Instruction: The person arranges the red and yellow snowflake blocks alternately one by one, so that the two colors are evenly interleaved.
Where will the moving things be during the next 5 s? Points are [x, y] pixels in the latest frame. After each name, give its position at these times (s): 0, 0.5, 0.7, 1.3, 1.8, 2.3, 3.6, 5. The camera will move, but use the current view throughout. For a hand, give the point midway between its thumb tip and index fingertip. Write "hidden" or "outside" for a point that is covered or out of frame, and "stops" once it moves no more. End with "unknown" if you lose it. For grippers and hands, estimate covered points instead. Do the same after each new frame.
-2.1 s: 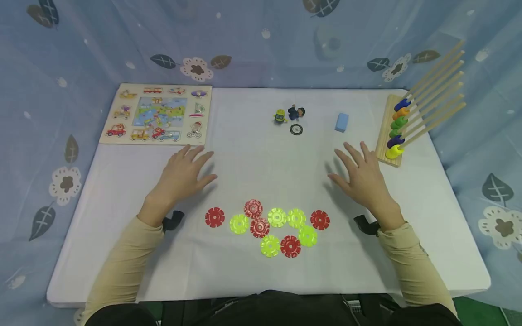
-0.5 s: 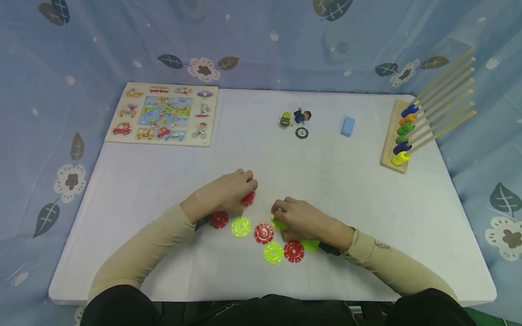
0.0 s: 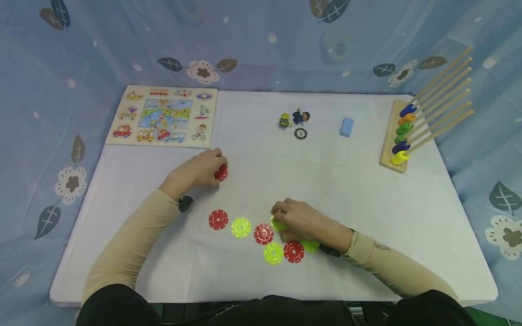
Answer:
yellow snowflake block: [277, 222] [276, 225] [275, 225] [259, 179] [234, 170] stops
red snowflake block: [322, 226] [322, 226] [322, 226] [322, 226] [322, 226] [322, 226] [322, 226] [321, 208]
right hand: [279, 229] [277, 228] [277, 227] [259, 182] [237, 172] [235, 172] [321, 228] [318, 212]

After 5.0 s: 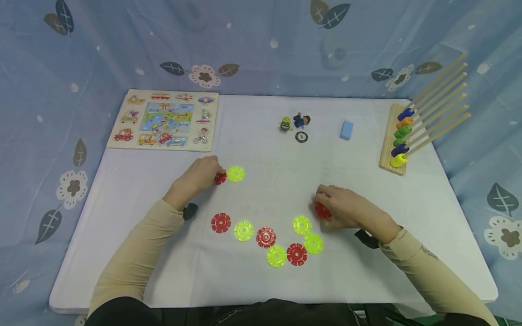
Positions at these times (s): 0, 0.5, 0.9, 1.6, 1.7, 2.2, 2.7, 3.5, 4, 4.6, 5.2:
red snowflake block: [323, 209] [281, 183] [260, 177] [252, 177] stops
yellow snowflake block: [302, 225] [302, 225] [302, 225] [302, 225] [302, 225] [302, 225] [302, 225] [301, 227] [300, 216] [286, 183] [274, 174]
right hand: [320, 214] [282, 187] [260, 181] [252, 179] [251, 179] [257, 177] [290, 189] [300, 233] [299, 220] [285, 187] [270, 173]

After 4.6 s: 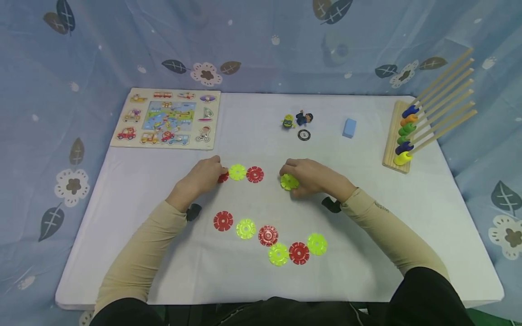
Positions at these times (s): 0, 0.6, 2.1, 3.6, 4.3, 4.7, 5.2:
yellow snowflake block: [289, 181] [276, 172] stops
red snowflake block: [299, 254] [299, 254] [299, 254] [294, 256] [297, 192] [291, 176] [289, 174]
right hand: [287, 185] [272, 172] [296, 188] [295, 258] [296, 196] [291, 181] [289, 178]

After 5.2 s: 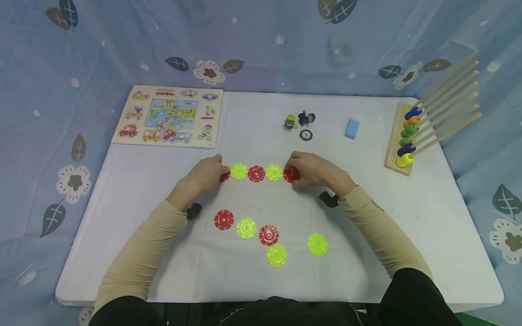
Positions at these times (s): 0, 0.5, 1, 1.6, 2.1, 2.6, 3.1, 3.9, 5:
yellow snowflake block: [318, 244] [318, 244] [318, 244] [318, 244] [312, 245] [319, 197] [314, 178] [309, 174] [309, 174]
right hand: [291, 178] [292, 179] [299, 198] [312, 249] [312, 249] [318, 203] [313, 182] [306, 178] [268, 245]

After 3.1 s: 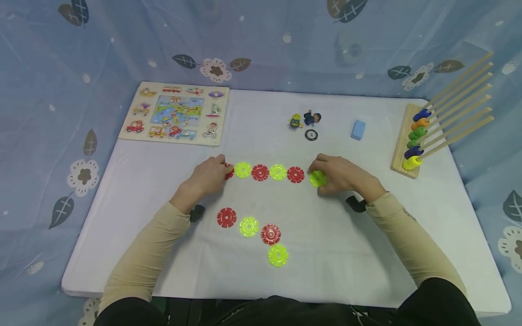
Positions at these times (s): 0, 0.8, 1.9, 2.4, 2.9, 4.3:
red snowflake block: [271, 235] [271, 235] [271, 235] [271, 238] [286, 215] [329, 176]
right hand: [317, 182] [310, 178] [270, 245] [271, 242] [285, 219] [330, 175]

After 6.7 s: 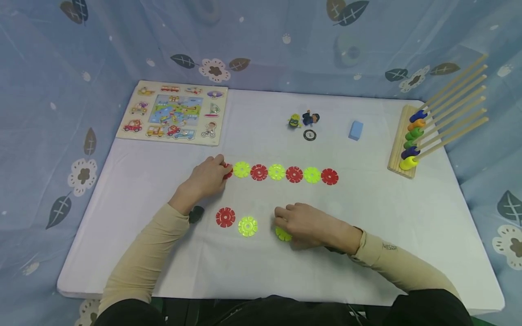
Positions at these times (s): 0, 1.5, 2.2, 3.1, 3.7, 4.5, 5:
yellow snowflake block: [283, 233] [347, 179] stops
red snowflake block: [225, 217] [225, 217] [225, 217] [225, 217] [222, 221] [218, 227] [220, 228]
right hand: [285, 236] [348, 181] [307, 199] [229, 221] [224, 219] [223, 226] [224, 230]

